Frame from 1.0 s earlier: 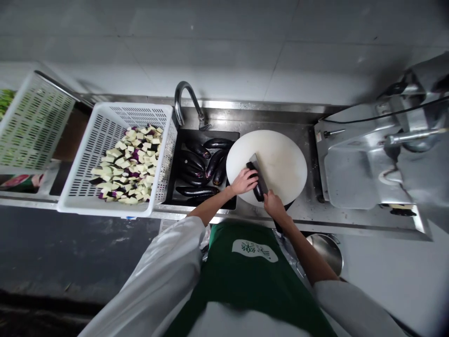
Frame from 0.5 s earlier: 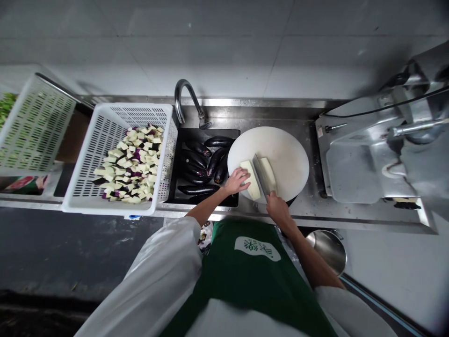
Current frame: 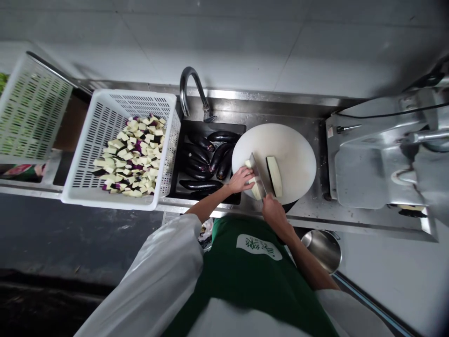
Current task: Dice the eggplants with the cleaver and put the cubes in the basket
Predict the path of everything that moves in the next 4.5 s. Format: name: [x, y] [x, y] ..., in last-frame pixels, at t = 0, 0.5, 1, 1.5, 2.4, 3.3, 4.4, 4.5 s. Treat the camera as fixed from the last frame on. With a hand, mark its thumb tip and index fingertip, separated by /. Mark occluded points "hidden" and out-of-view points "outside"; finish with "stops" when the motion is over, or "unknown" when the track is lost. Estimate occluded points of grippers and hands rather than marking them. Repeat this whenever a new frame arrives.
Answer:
steel cleaver with black handle: [260, 175] [275, 168] [277, 175] [275, 169] [300, 181] [299, 181] [288, 163] [288, 162]
short purple eggplant: [260, 179] [260, 178] [265, 178] [266, 179] [288, 177] [287, 175] [283, 173] [283, 173]
left hand: [254, 183]/[254, 177] [253, 182]/[253, 176] [271, 180]/[272, 172] [268, 181]/[269, 172] [279, 189]/[280, 164] [277, 185]/[279, 169] [275, 181]/[278, 167] [275, 180]/[277, 166]
right hand: [264, 200]/[264, 199] [279, 193]/[281, 194] [283, 200]/[283, 201] [280, 189]/[281, 190] [301, 205]/[299, 206] [299, 205]/[299, 207] [288, 190]/[288, 188] [288, 188]/[287, 186]

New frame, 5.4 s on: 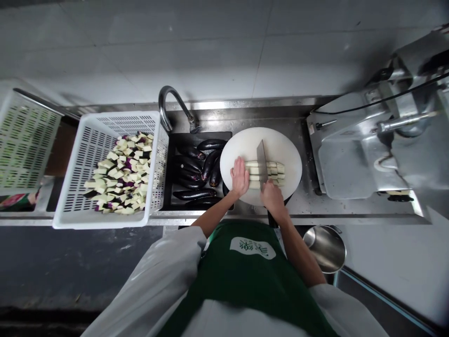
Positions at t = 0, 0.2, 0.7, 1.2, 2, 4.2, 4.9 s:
steel cleaver with black handle: [262, 164] [255, 164] [271, 161] [281, 164] [271, 195] [301, 205] [270, 171]
short purple eggplant: [263, 174] [264, 174] [261, 177] [261, 177] [272, 173] [279, 164] [267, 164]
left hand: [247, 171]/[244, 158] [252, 175]/[252, 162] [231, 166]/[231, 159] [244, 159]/[259, 156] [268, 189]/[270, 172] [276, 164]/[278, 151] [272, 169]/[271, 161]
right hand: [264, 187]/[264, 185] [254, 188]/[255, 186] [271, 177]/[274, 183] [281, 179]/[286, 186] [266, 199]/[269, 204] [299, 215]/[302, 225] [267, 190]/[269, 193]

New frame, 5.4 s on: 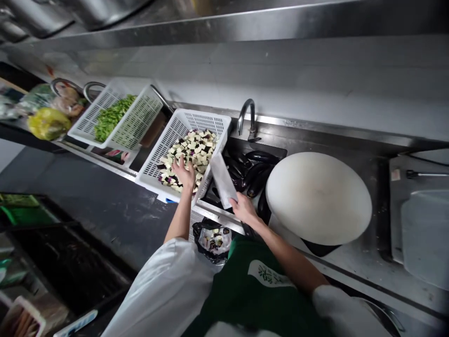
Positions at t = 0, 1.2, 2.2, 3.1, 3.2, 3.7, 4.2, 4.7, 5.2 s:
steel cleaver with black handle: [223, 181] [333, 225] [345, 233] [336, 222] [331, 213] stops
long curved purple eggplant: hidden [254, 178] [303, 197] [296, 196] [297, 196] [288, 192] [283, 187] [278, 189] [276, 189]
right hand: [232, 200]/[235, 203] [334, 250]/[338, 254] [347, 264]/[346, 265] [338, 249]/[334, 250] [333, 241]/[330, 241] [334, 236]/[333, 237] stops

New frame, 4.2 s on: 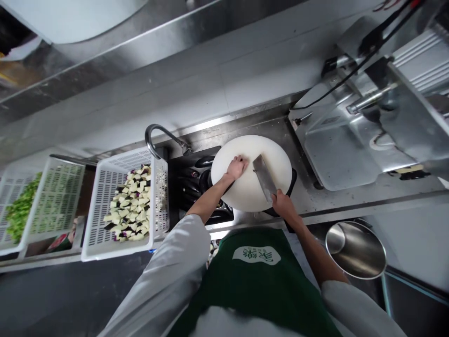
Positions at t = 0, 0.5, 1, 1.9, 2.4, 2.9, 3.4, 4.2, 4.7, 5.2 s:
steel cleaver with black handle: [265, 178] [265, 178] [265, 178] [243, 183] [245, 173] [251, 175] [261, 180] [246, 185] [236, 187] [265, 190]
long curved purple eggplant: [232, 178] [227, 181] [227, 183] [229, 186] [232, 187] [228, 184] [224, 185] [208, 200] [208, 201] hidden
left hand: [247, 164]/[246, 163] [239, 156]/[240, 158] [241, 164]/[238, 154] [235, 196]/[233, 186] [232, 198]/[232, 184] [243, 180]/[243, 174] [244, 172]/[241, 173] [186, 200]/[179, 204] [189, 204]/[183, 205] unknown
right hand: [273, 196]/[275, 197] [273, 196]/[276, 197] [273, 196]/[276, 197] [263, 205]/[260, 202] [259, 191]/[257, 190] [263, 188]/[264, 189] [271, 197]/[273, 198] [261, 204]/[263, 204] [251, 200]/[253, 202] [288, 208]/[290, 202]

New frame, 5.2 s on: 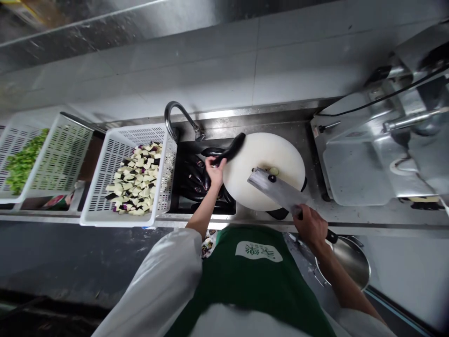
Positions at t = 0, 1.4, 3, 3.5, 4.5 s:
steel cleaver with black handle: [275, 191] [305, 192] [255, 216] [297, 199] [277, 181]
long curved purple eggplant: hidden [251, 154] [251, 154] [250, 151] [261, 177]
eggplant end trimmings: [271, 173] [268, 173] [190, 256] hidden hidden
right hand: [296, 214]/[299, 209] [307, 206]/[313, 212] [269, 242]/[276, 243] [306, 221]/[307, 223] [294, 197]/[295, 199]

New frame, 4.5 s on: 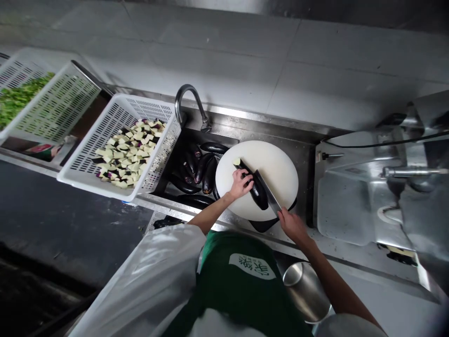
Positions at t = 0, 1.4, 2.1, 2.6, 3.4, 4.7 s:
steel cleaver with black handle: [268, 193] [258, 182] [250, 175] [272, 215] [246, 181] [260, 191]
left hand: [253, 181]/[253, 178] [253, 182]/[254, 182] [252, 183]/[253, 182] [244, 186]/[246, 185] [236, 182]/[237, 180] [237, 179]/[239, 177]
right hand: [279, 213]/[280, 216] [271, 198]/[272, 202] [261, 194]/[262, 195] [289, 244]/[289, 246] [259, 209]/[256, 204] [270, 217]/[270, 217]

